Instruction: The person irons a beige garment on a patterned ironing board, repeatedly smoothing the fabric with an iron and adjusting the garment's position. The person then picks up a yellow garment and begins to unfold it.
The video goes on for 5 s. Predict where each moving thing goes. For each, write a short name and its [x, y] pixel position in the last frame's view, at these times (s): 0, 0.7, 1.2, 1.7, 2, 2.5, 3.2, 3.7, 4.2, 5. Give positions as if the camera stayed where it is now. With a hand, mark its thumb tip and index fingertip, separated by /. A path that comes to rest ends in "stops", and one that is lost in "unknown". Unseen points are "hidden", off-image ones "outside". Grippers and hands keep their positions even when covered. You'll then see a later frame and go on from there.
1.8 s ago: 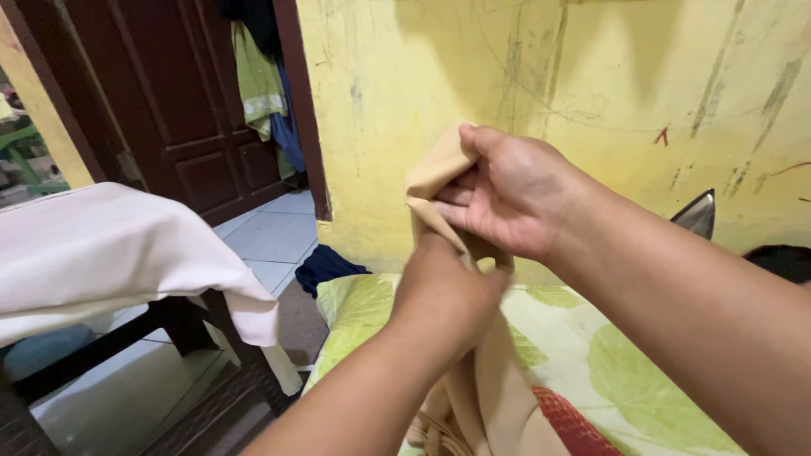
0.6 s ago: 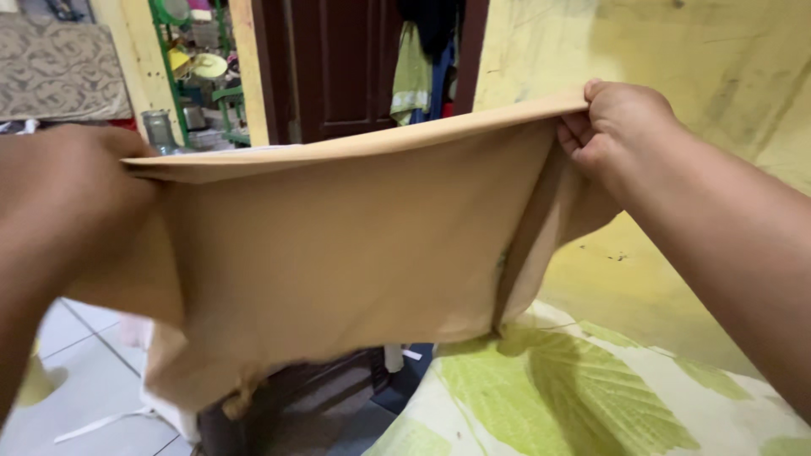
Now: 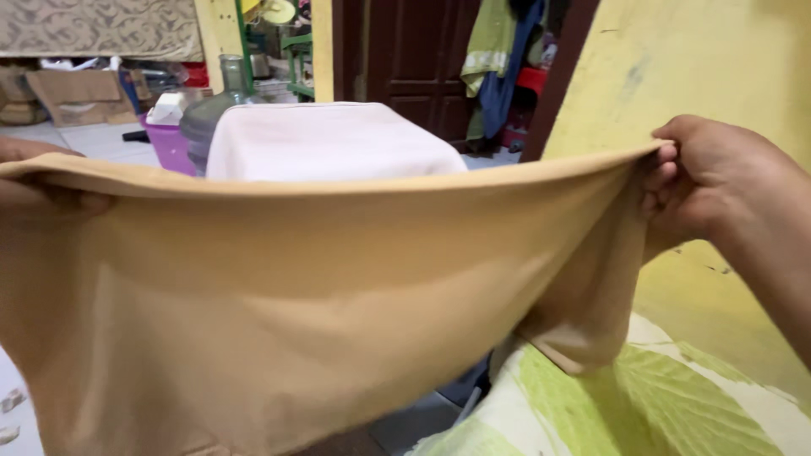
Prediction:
beige garment: [317, 285] [298, 155] [326, 176] [335, 152] [538, 253] stops
left hand: [161, 73]/[142, 46] [189, 68]/[146, 32] [263, 148]/[247, 135] [404, 206]/[384, 148] [545, 289]/[532, 232] [742, 428]/[714, 342] outside outside outside outside
right hand: [649, 133]/[667, 141] [418, 71]/[433, 81] [434, 201]/[448, 155] [472, 266]/[474, 228] [556, 308]/[562, 260] [747, 422]/[742, 372] outside unknown

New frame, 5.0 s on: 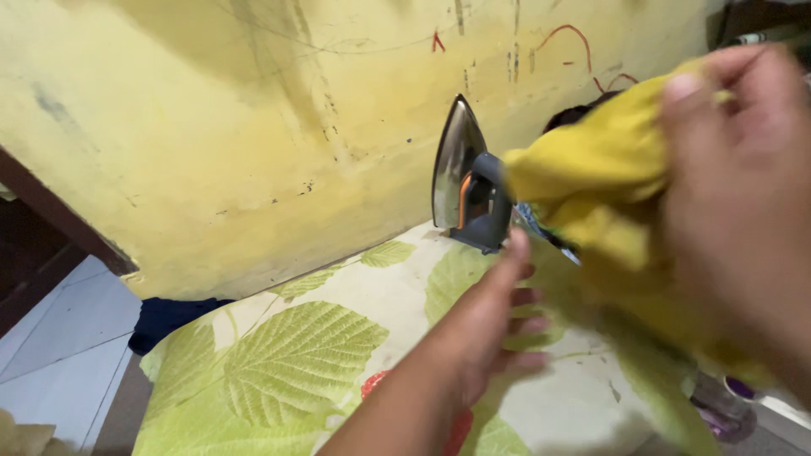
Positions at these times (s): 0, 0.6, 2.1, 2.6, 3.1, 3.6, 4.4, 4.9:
mustard yellow garment: [621, 203] [329, 331] [337, 357] [337, 358] [336, 358] [329, 355] [291, 374] [322, 360]
left hand: [511, 243]/[524, 277] [245, 266]/[294, 246] [334, 359]/[301, 339] [334, 360]/[301, 337] [333, 360]/[298, 339] [293, 325]/[288, 330] [369, 377]/[373, 352] [222, 284]/[207, 266]
right hand: [690, 99]/[675, 109] [429, 373]/[428, 204] [489, 193]/[514, 187] [490, 195]/[518, 178] [485, 192]/[517, 180] [483, 191]/[517, 174] [382, 313]/[395, 291] [381, 243]/[390, 218]

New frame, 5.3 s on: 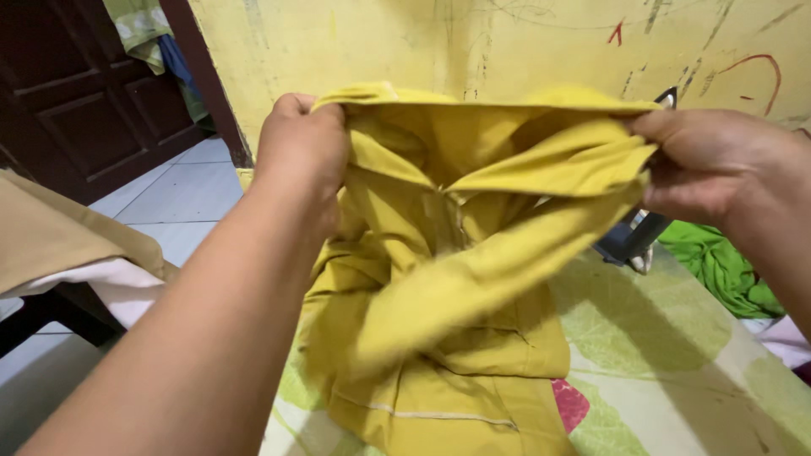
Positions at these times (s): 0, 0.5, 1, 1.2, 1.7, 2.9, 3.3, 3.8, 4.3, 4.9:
mustard yellow garment: [450, 260] [469, 316] [483, 306] [483, 308] [482, 295] [487, 289] [482, 300] [493, 291] [480, 312] [483, 319]
left hand: [334, 109]/[334, 109] [447, 149]/[427, 154] [416, 212]/[411, 197] [422, 192]/[432, 185] [476, 199]/[485, 185] [419, 147]/[487, 150] [407, 162]/[481, 171] [425, 125]/[367, 148] [430, 195]/[410, 204] [444, 177]/[464, 182]
right hand: [624, 119]/[600, 127] [492, 223]/[445, 145] [502, 180]/[478, 179] [475, 191]/[471, 190] [504, 155]/[480, 159] [513, 148]/[479, 162] [511, 128]/[513, 114] [516, 111]/[535, 137] [520, 104]/[534, 109] [491, 228]/[486, 203]

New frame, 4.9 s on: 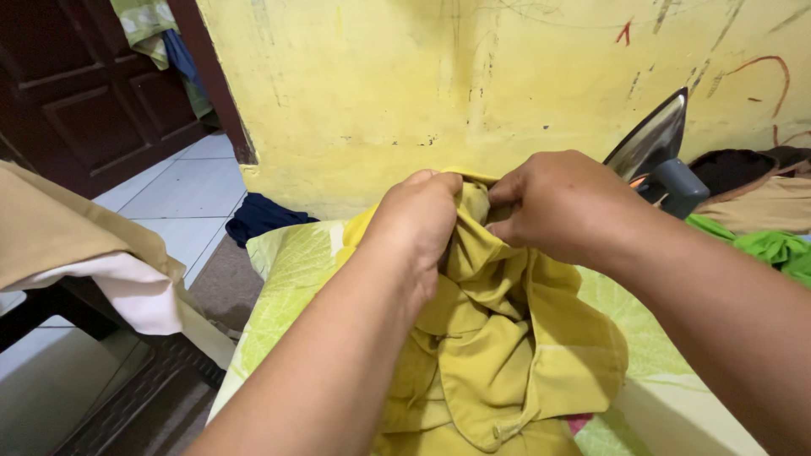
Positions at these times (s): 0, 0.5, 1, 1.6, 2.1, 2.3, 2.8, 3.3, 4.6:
mustard yellow garment: [488, 323] [488, 305] [489, 297] [498, 322] [493, 331] [494, 329] [491, 327] [483, 300] [486, 322]
left hand: [453, 179]/[473, 184] [480, 262]/[453, 225] [461, 223]/[412, 184] [425, 157]/[460, 159] [454, 172]/[465, 178] [443, 170]/[450, 186] [451, 177]/[486, 176] [495, 239]/[487, 203] [453, 174]/[465, 179]
right hand: [498, 232]/[495, 206] [543, 114]/[533, 146] [587, 66]/[579, 93] [497, 215]/[498, 207] [469, 231]/[475, 188] [472, 250]/[476, 223] [498, 223]/[501, 194] [552, 111]/[559, 152] [519, 191]/[525, 174]

